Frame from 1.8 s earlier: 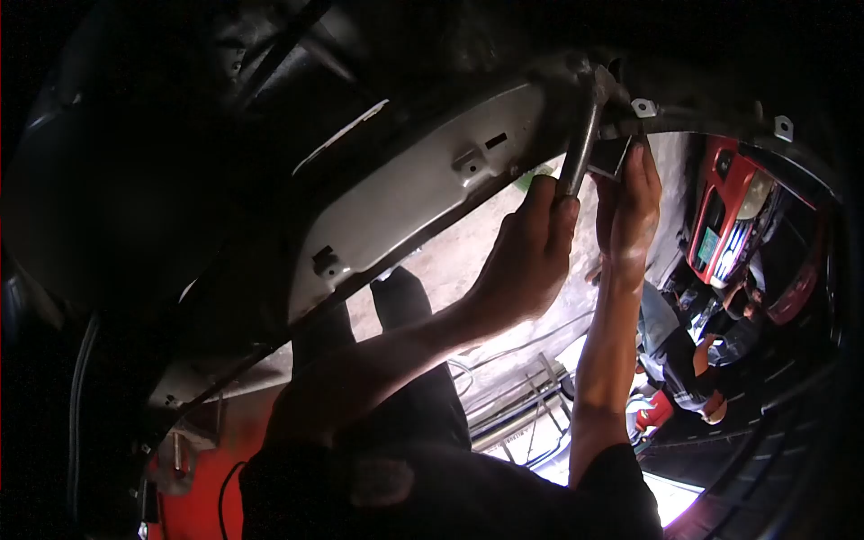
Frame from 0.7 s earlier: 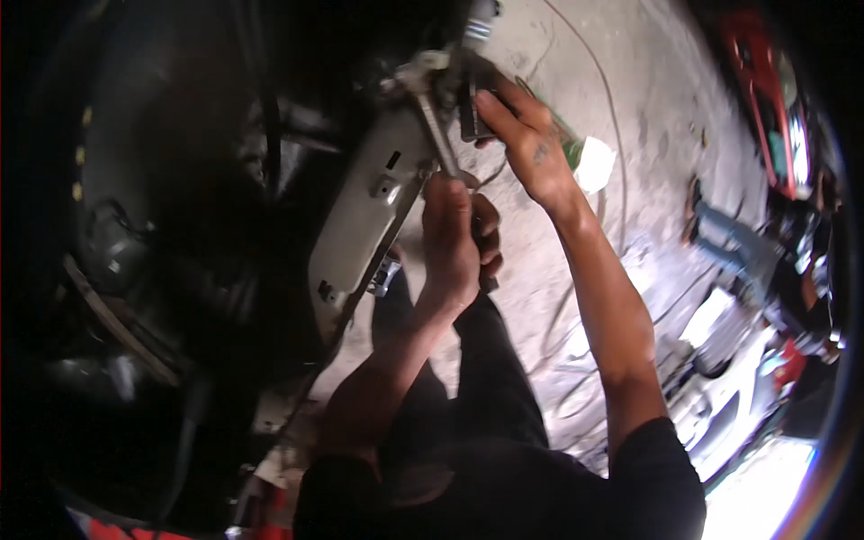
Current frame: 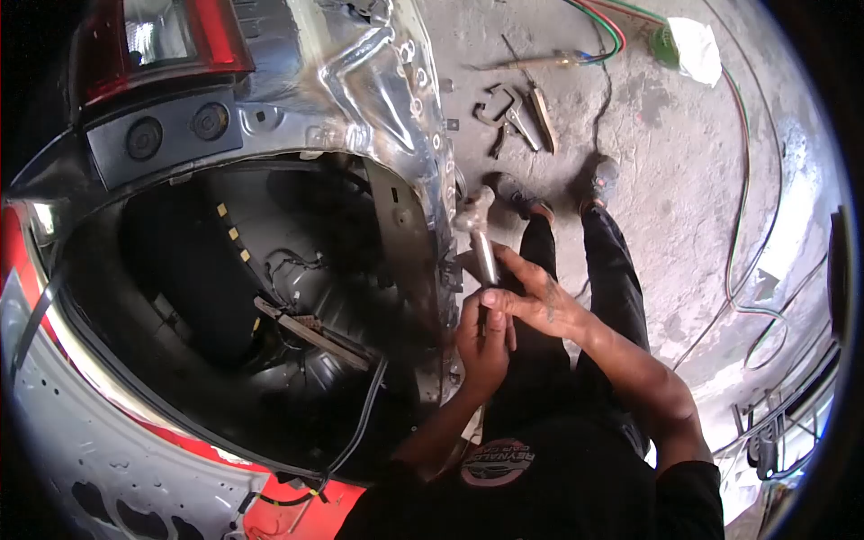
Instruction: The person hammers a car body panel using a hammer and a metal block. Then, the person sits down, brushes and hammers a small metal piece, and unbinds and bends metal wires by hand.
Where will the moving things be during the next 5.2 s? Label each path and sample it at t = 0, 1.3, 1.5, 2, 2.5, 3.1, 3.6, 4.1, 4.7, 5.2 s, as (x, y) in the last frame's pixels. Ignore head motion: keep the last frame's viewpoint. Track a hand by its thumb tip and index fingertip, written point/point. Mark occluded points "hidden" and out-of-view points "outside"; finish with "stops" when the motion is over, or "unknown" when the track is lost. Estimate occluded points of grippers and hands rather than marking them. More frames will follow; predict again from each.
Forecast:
ball-peen hammer: (483, 256) (477, 155) (471, 153) (428, 115) (416, 105) (417, 81) (425, 91) (425, 105) (411, 74) (435, 128)
metal block: (468, 262) (297, 169) (301, 165) (296, 167) (297, 164) (298, 167) (299, 165) (295, 163) (300, 161) (303, 161)
left hand: (497, 310)/(501, 297) (278, 170)/(280, 151) (291, 162)/(282, 141) (306, 157)/(286, 131) (307, 154)/(288, 130) (308, 151)/(288, 126) (308, 151)/(287, 125) (301, 154)/(277, 127) (305, 151)/(280, 126) (303, 155)/(289, 137)
right hand: (488, 296)/(486, 250) (476, 188)/(487, 171) (465, 178)/(472, 160) (446, 127)/(443, 116) (423, 118)/(431, 107) (423, 92)/(426, 93) (433, 102)/(436, 98) (436, 109)/(438, 96) (417, 89)/(421, 92) (434, 150)/(449, 149)

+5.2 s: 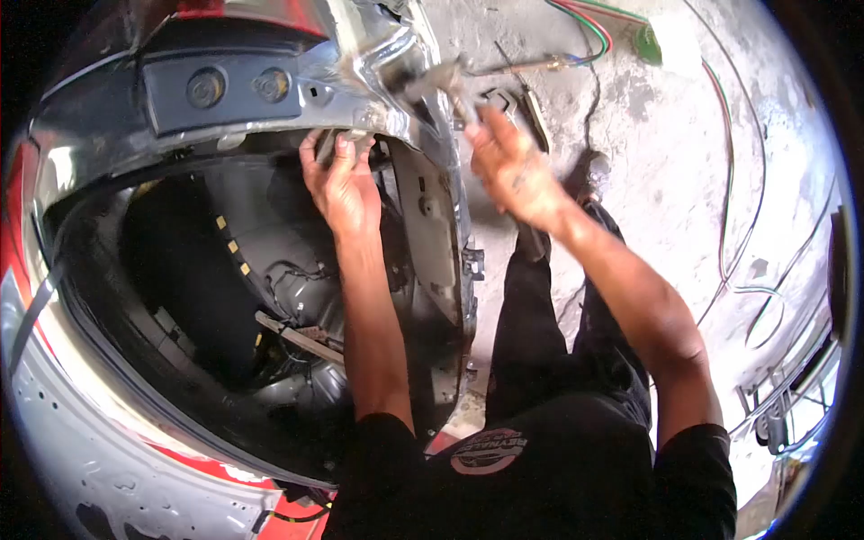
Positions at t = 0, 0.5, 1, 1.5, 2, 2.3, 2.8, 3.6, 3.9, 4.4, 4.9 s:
ball-peen hammer: (468, 115) (465, 133) (501, 158) (445, 130) (462, 127) (446, 136) (468, 136) (485, 174) (524, 196) (605, 261) (672, 177)
metal block: (340, 146) (375, 146) (360, 183) (359, 207) (359, 196) (362, 189) (384, 188) (403, 178) (428, 183) (593, 273) (676, 201)
left hand: (342, 138)/(324, 122) (371, 171)/(347, 152) (361, 196)/(337, 178) (386, 172)/(359, 165) (381, 176)/(360, 163) (382, 176)/(362, 162) (403, 184)/(381, 170) (405, 184)/(389, 170) (420, 207)/(407, 191) (587, 313)/(570, 286) (564, 339)/(554, 326)
right hand: (472, 133)/(478, 136) (466, 169)/(471, 141) (524, 162)/(514, 178) (487, 103)/(472, 104) (500, 119)/(487, 120) (487, 135)/(471, 139) (500, 145)/(483, 148) (501, 186)/(497, 183) (526, 224)/(528, 201) (612, 321)/(604, 297) (669, 240)/(671, 232)

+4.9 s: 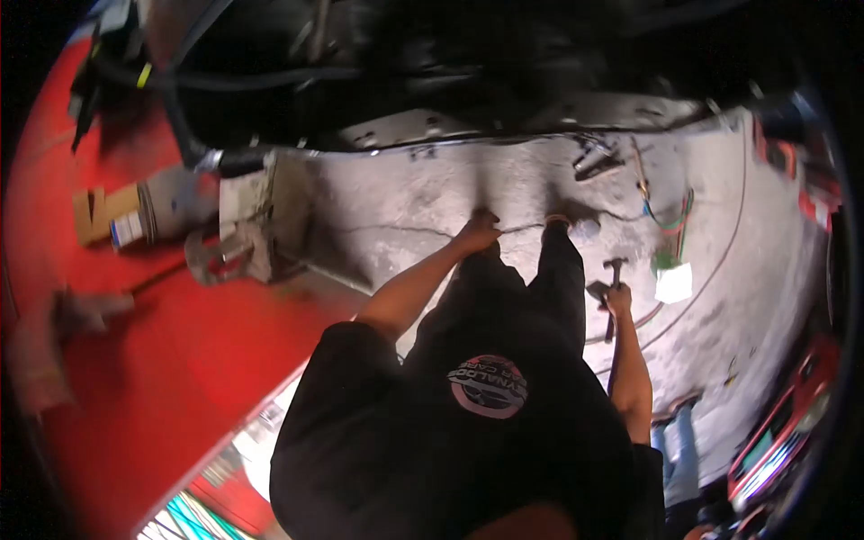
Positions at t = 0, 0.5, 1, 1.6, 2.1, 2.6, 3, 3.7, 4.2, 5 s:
ball-peen hammer: (616, 283) (539, 217) (471, 169) (472, 148) (472, 131) stops
metal block: (599, 292) (523, 225) (457, 177) (428, 158) stops
left hand: (498, 234)/(497, 221) (423, 319)/(423, 314) (440, 345)/(444, 344) (389, 277)/(389, 271) (427, 240)/(428, 234) (504, 343)/(505, 341) (613, 287)/(605, 286) (595, 367)/(594, 365) (587, 390)/(582, 381) (563, 412)/(563, 405)
right hand: (607, 289)/(609, 289) (514, 249)/(524, 241) (440, 183)/(447, 177) (551, 312)/(558, 300) (532, 383)/(537, 375) (591, 412)/(594, 404) (660, 391)/(664, 379) (729, 348)/(730, 336) (703, 384)/(703, 373) (682, 363)/(677, 350)

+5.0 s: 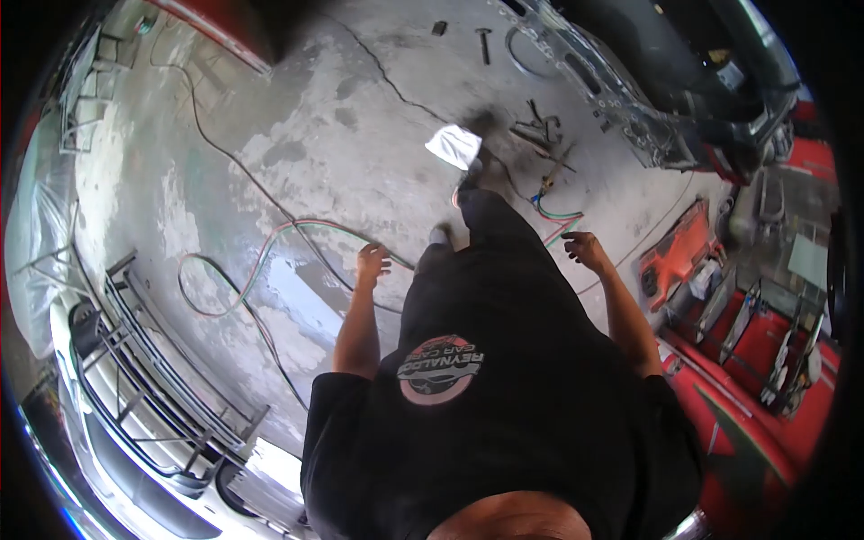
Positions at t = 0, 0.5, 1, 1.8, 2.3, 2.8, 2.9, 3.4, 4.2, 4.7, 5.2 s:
left hand: (383, 247)/(383, 244) (355, 226)/(354, 228) (324, 155)/(326, 160) (262, 98)/(266, 104) (237, 113)/(241, 118) (271, 97)/(276, 104) (274, 86)/(281, 96) outside (774, 79)/(771, 79) (514, 137)/(510, 133) (519, 149)/(521, 140)
right hand: (568, 246)/(563, 237) (522, 148)/(516, 145) (474, 51)/(471, 49) (402, 45)/(405, 45) (380, 35)/(383, 35) (365, 61)/(372, 73) (364, 31)/(372, 49) (418, 125)/(431, 125) (475, 202)/(475, 200) (539, 193)/(544, 192) (534, 193)/(542, 194)

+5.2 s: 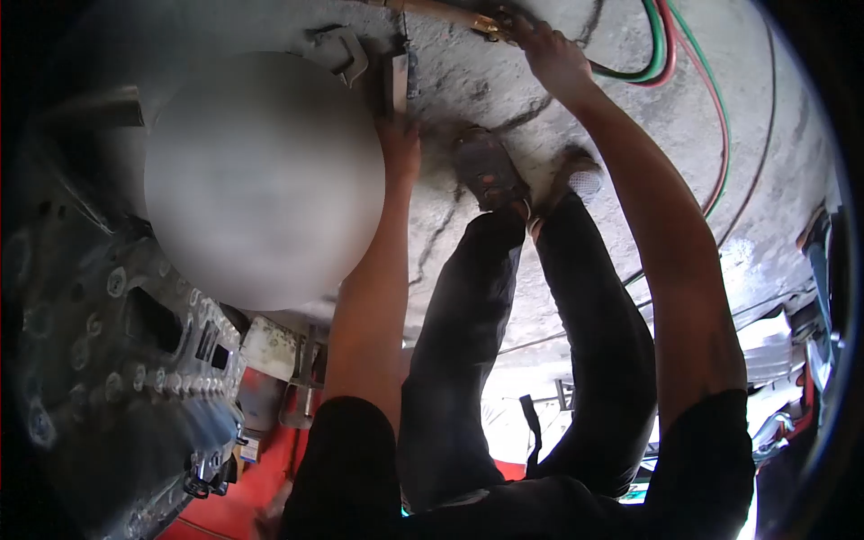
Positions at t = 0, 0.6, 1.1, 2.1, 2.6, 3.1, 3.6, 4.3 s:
brass welding torch with hoses: (466, 18) (477, 10) (440, 62) (471, 193) (467, 214) (456, 432) (425, 506) (389, 513)
wooden wire brush with metal file: (398, 86) (389, 43) (400, 129) (416, 168) (411, 196) (395, 431) (402, 465) (383, 477)
blue lighter: (549, 52) (549, 52) (549, 52) outside (474, 31) (375, 251) (306, 202) (306, 202)
left hand: (416, 123)/(387, 118) (426, 68)/(399, 74) (435, 140)/(435, 124) (446, 178)/(433, 157) (439, 201)/(430, 182) (427, 428)/(431, 420) (432, 484)/(436, 477) (394, 494)/(394, 483)
right hand: (526, 49)/(518, 18) (536, 39)/(532, 25) (485, 110)/(483, 88) (484, 14)/(492, 8) (493, 44)/(491, 35) (385, 345)/(370, 314) (463, 511)/(451, 489) (435, 517)/(432, 512)

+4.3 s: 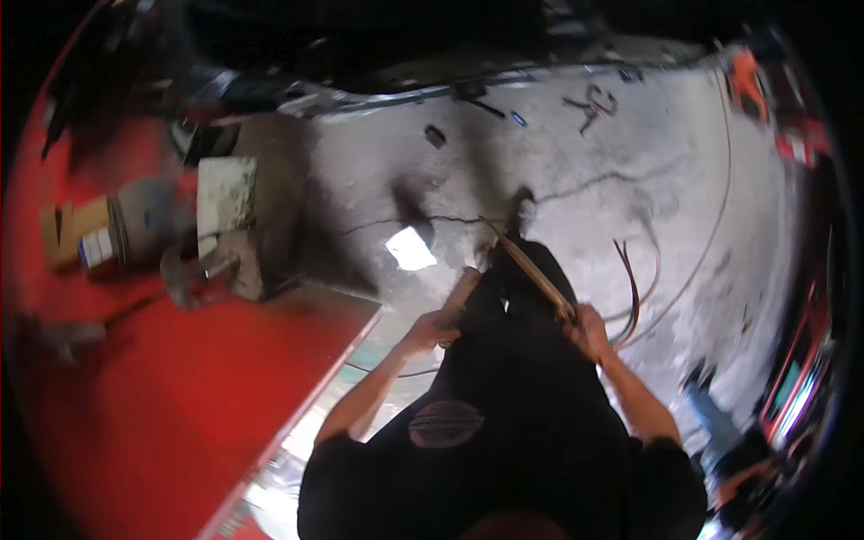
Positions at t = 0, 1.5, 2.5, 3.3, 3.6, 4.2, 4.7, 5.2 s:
brass welding torch with hoses: (543, 283) (536, 252) (539, 252) (496, 394) (494, 315) (512, 308) (515, 288) hidden
wooden wire brush with metal file: (460, 297) (438, 164) (442, 153) stops
left hand: (459, 332)/(460, 318) (431, 178)/(430, 170) (422, 236)/(423, 233) (431, 185)/(440, 177) (421, 268)/(425, 260) (415, 287)/(417, 281) (406, 245)/(413, 244) (402, 258)/(409, 255)
right hand: (568, 329)/(570, 315) (521, 266)/(523, 267) (531, 269)/(525, 270) (491, 401)/(487, 398) (486, 325)/(481, 321) (492, 308)/(499, 308) (496, 292)/(500, 292) (495, 275)/(499, 278)

